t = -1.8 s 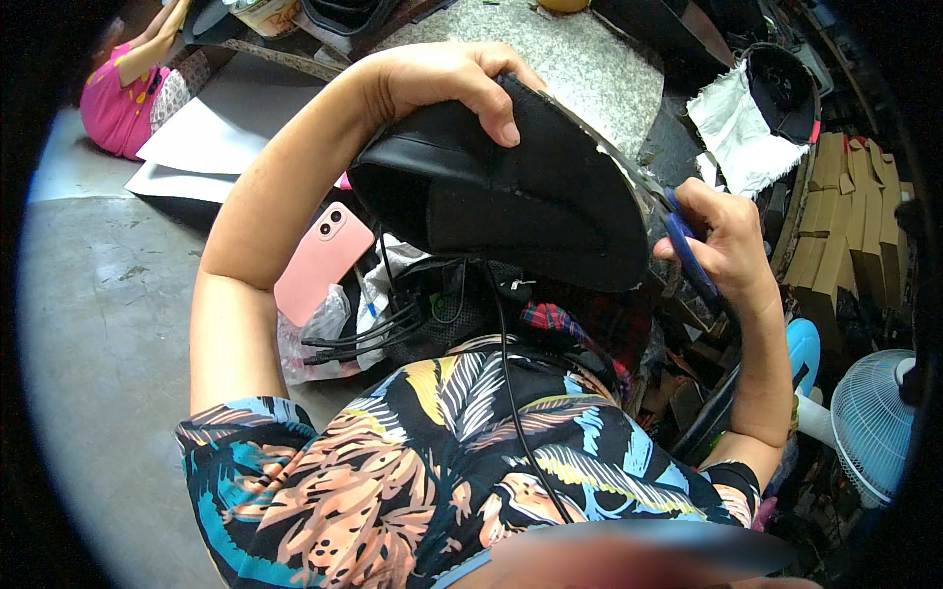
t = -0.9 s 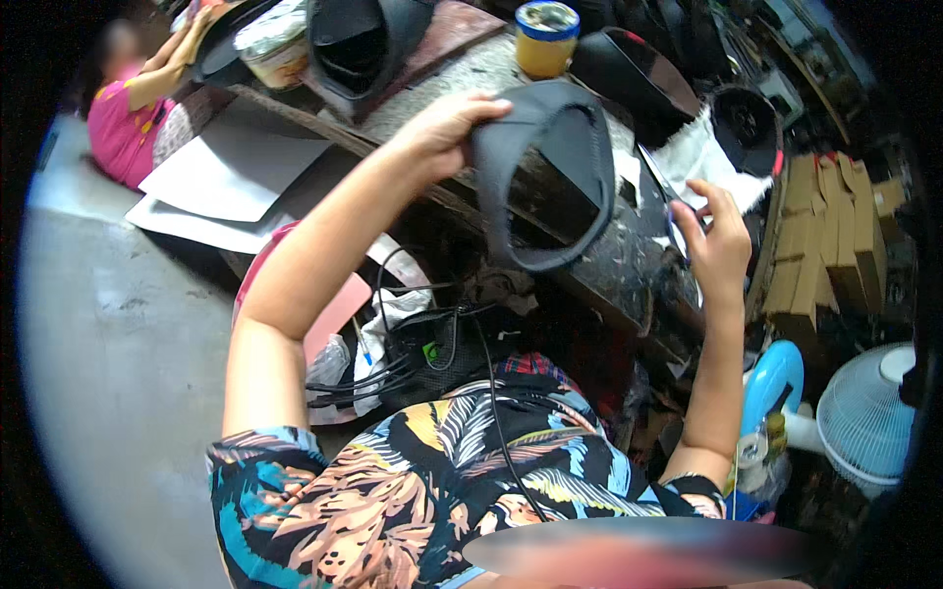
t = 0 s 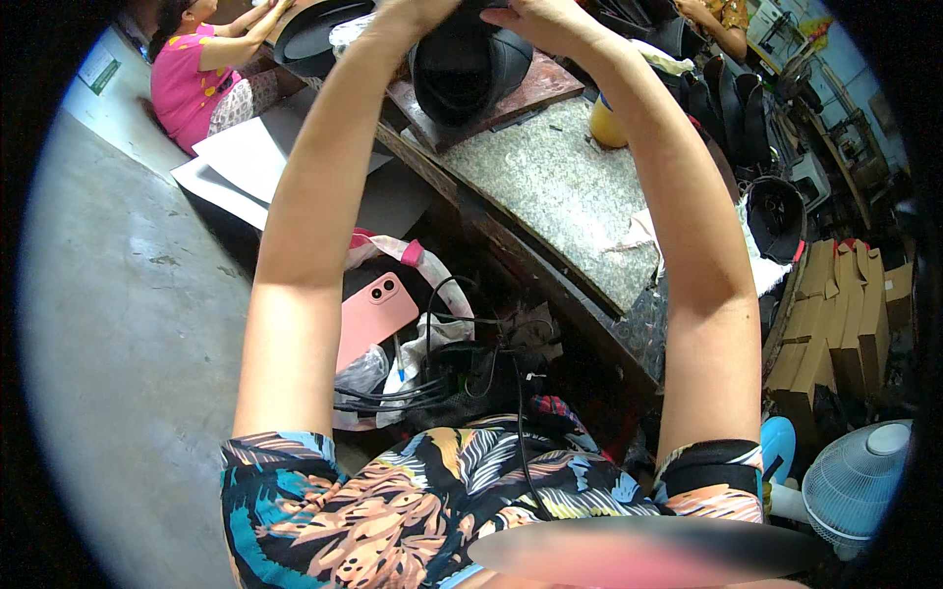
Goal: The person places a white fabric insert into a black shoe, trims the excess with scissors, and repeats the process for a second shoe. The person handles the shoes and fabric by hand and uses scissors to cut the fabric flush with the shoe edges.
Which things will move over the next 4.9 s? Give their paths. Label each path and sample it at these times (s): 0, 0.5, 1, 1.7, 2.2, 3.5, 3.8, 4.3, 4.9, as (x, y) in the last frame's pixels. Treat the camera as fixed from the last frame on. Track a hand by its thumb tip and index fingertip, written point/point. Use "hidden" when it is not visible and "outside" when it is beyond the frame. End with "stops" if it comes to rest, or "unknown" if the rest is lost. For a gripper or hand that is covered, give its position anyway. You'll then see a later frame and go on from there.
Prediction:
black shoe upper: (464, 32) (483, 52) (466, 71) (463, 136) stops
black shoe upper with white fabric lining: (713, 155) (713, 155) (713, 155) (713, 155) (713, 155) (595, 233) (609, 265) (581, 249) (598, 233)
left hand: outside (468, 24)/outside (447, 131)/(452, 102) (448, 128)/(435, 70) (502, 125)/(476, 56) (553, 132)/(562, 180) (594, 156)/(609, 201) (596, 163)/(587, 169) (593, 153)/(600, 147)
right hand: (481, 11)/outside (566, 109)/(559, 81) (502, 122)/(489, 68) (514, 133)/(509, 76) (673, 177)/(689, 142) (724, 239)/(722, 214) (606, 268)/(602, 229) (653, 241)/(645, 233) (624, 240)/(629, 206)

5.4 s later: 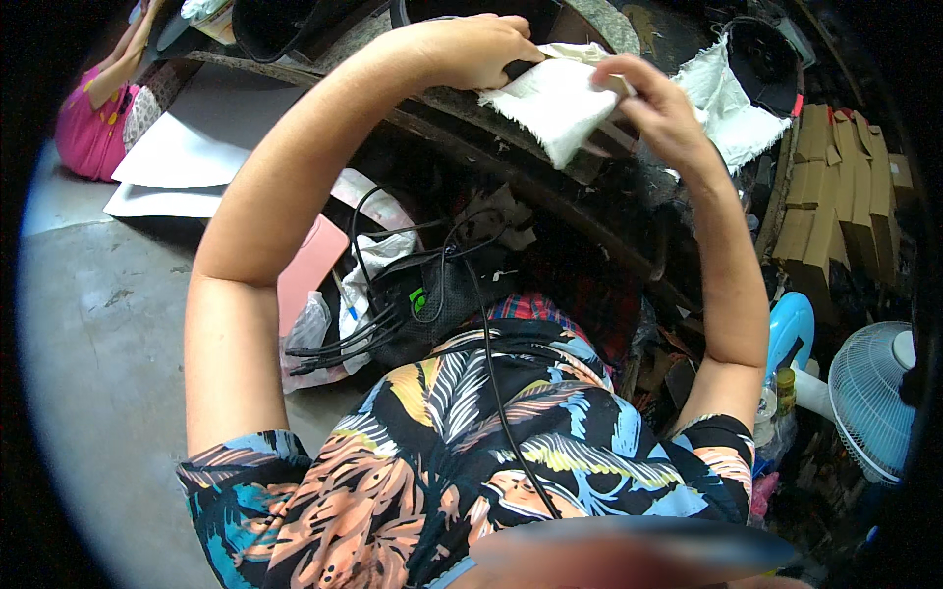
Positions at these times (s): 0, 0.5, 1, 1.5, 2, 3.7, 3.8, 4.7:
black shoe upper with white fabric lining: (542, 74) (575, 96) (573, 93) (572, 108) (556, 92) (551, 108) (552, 108) (557, 77)
left hand: (508, 90)/(535, 55) (518, 131)/(527, 75) (510, 81)/(510, 74) (540, 108)/(535, 92) (530, 145)/(545, 58) (565, 125)/(567, 84) (568, 131)/(575, 91) (597, 218)/(626, 198)
right hand: (616, 98)/(593, 81) (642, 142)/(638, 99) (570, 171)/(565, 140) (582, 213)/(579, 200) (597, 121)/(595, 94) (615, 73)/(621, 66) (615, 77)/(620, 70) (600, 63)/(612, 47)

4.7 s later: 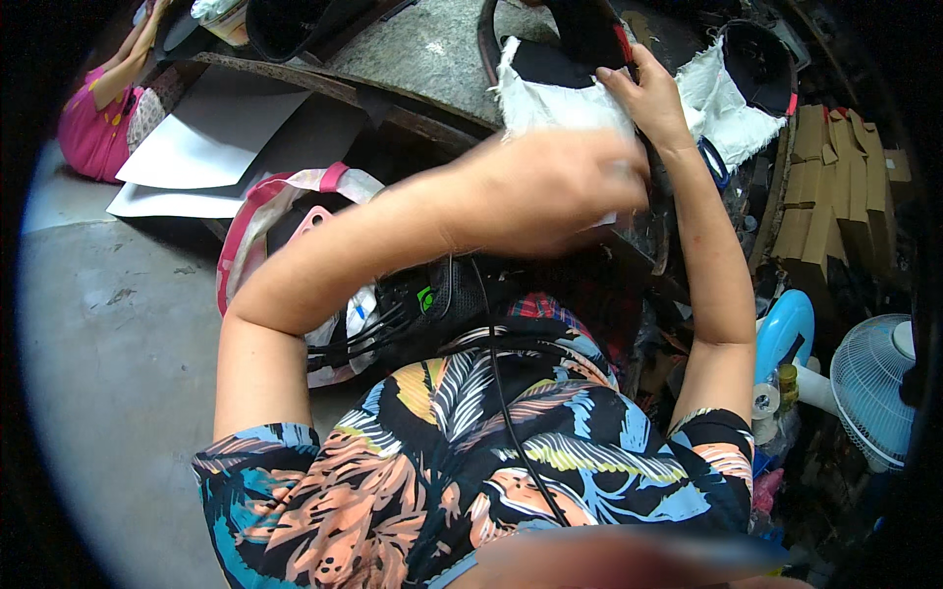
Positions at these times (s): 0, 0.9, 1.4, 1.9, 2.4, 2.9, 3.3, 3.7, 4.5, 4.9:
blue-handled scissors: (712, 156) (712, 156) (712, 156) (697, 179) (688, 180) (622, 154) (614, 146) (628, 163) (703, 145) (706, 146)
black shoe upper with white fabric lining: (560, 81) (558, 87) (558, 91) (562, 97) (566, 96) (571, 91) (562, 93) (562, 87) (614, 4) (643, 15)
left hand: (602, 214)/(629, 194) (475, 107)/(491, 102) (514, 111)/(519, 92) (513, 120)/(517, 81) (517, 79)/(519, 73) (517, 74)/(526, 63) (495, 83)/(491, 81) (482, 55)/(491, 41) outside (589, 41)/(610, 6)
right hand: (601, 67)/(612, 52) (567, 121)/(557, 71) (617, 173)/(590, 158) (705, 189)/(713, 169) (684, 214)/(706, 172) (647, 190)/(666, 160) (631, 185)/(656, 153) (654, 189)/(667, 166) (713, 112)/(706, 101) (751, 110)/(756, 108)

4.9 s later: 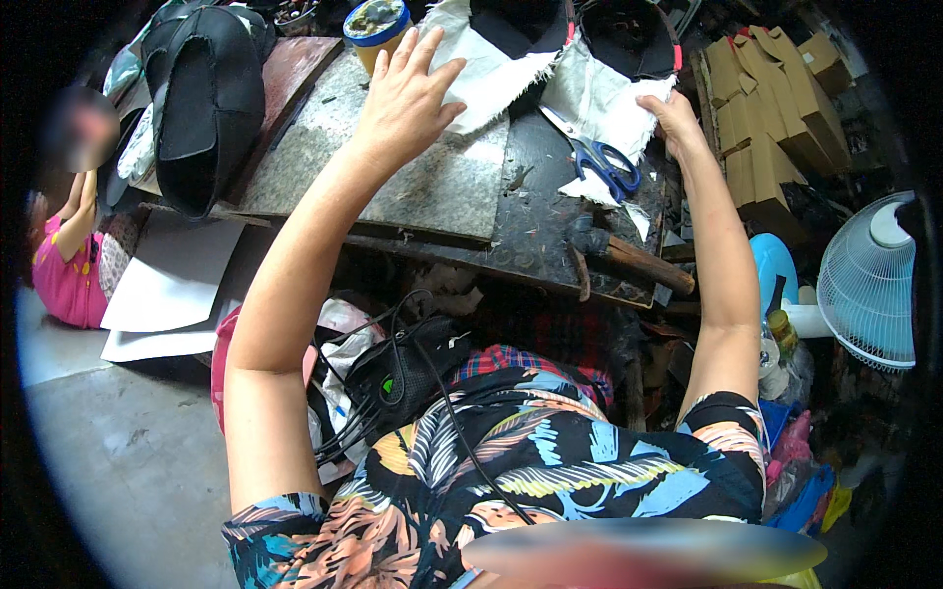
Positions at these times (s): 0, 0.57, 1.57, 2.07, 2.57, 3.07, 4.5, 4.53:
black shoe upper with white fabric lining: (622, 71) (498, 102) (420, 173) (420, 171) (425, 174) (421, 170) (437, 166) (435, 168)
left hand: (454, 98)/(459, 56) (188, 112)/(167, 78) (429, 158)/(414, 109) (421, 140)/(412, 132) (445, 119)/(442, 106) (439, 106)/(429, 96) (461, 127)/(443, 101) (461, 128)/(444, 102)
right hand: (639, 86)/(644, 80) (571, 61)/(566, 40) (474, 152)/(457, 138) (461, 145)/(452, 131) (464, 150)/(455, 140) (465, 149)/(454, 135) (477, 111)/(477, 92) (472, 120)/(468, 101)

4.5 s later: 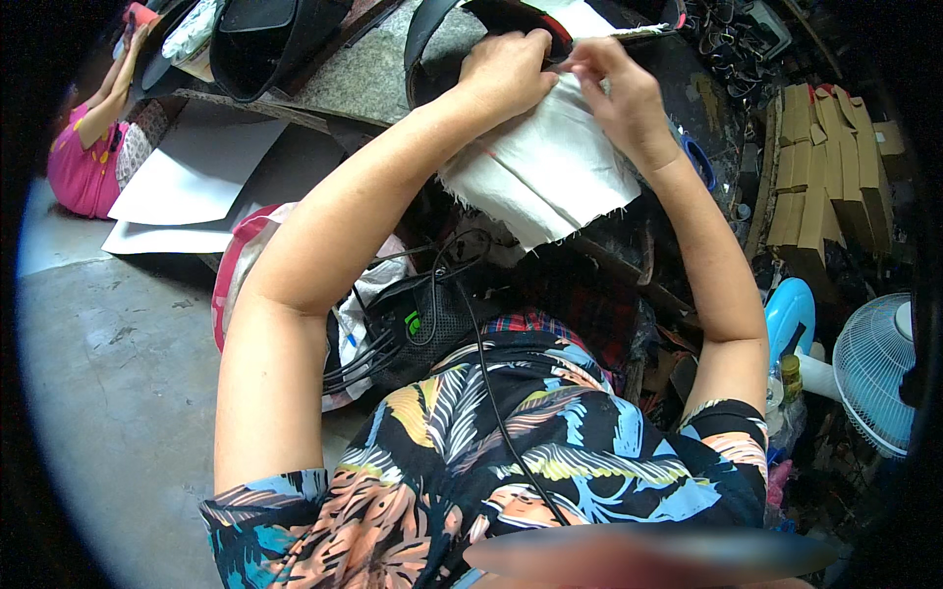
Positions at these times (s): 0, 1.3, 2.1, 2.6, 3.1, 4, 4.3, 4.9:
blue-handled scissors: (693, 155) hidden hidden hidden hidden hidden hidden (673, 138)
black shoe upper with white fabric lining: (523, 106) (518, 106) (517, 108) (522, 107) (537, 117) (544, 119) (542, 109) (541, 110)
left hand: (553, 77)/(541, 46) (535, 87)/(539, 69) (530, 90)/(550, 67) (573, 117)/(557, 62) (625, 222)/(624, 165) (554, 90)/(567, 80) (541, 51)/(538, 49) (553, 81)/(558, 68)
right hand: (573, 72)/(576, 52) (586, 49)/(582, 37) (568, 63)/(585, 47) (578, 57)/(584, 40) (583, 63)/(590, 45) (567, 63)/(554, 27) (597, 52)/(593, 24) (694, 178)/(704, 161)

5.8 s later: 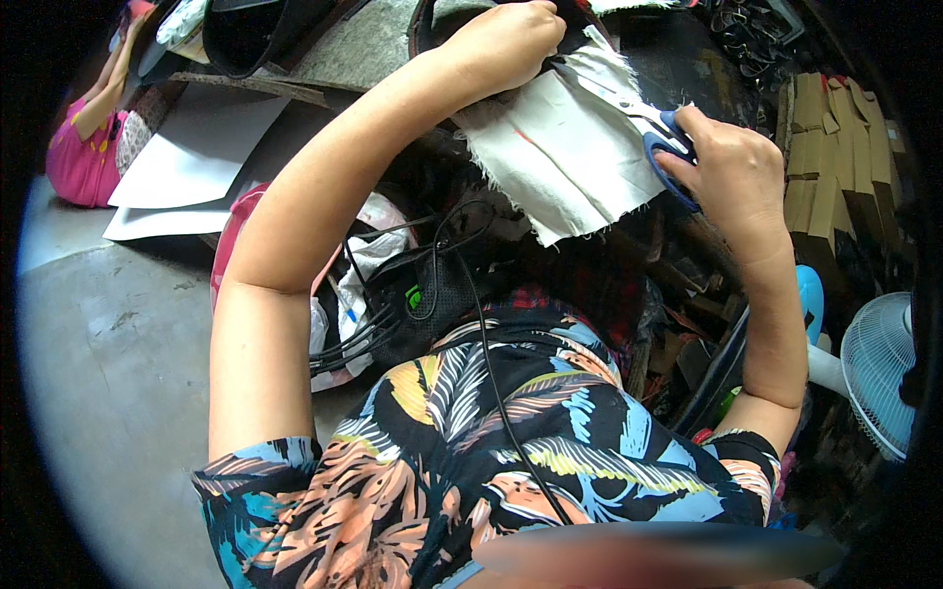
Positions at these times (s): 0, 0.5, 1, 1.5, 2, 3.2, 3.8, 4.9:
blue-handled scissors: (642, 118) (641, 111) (706, 112) (709, 119) (713, 128) stops
black shoe upper with white fabric lining: (538, 88) (539, 87) (539, 93) (568, 72) (559, 57) (562, 67) (551, 74) (560, 72)
left hand: (538, 47)/(531, 49) (545, 42)/(535, 45) (475, 81)/(503, 56) (489, 44)/(509, 24) (523, 83)/(487, 69) (498, 65)/(489, 60) (476, 110)/(505, 68) (519, 149)/(536, 94)
right hand: (665, 152)/(690, 130) (662, 147)/(682, 123) (724, 137)/(733, 119) (613, 33)/outside (556, 99)/(542, 78) (521, 140)/(511, 117) (552, 137)/(542, 121) (593, 66)/(581, 46)

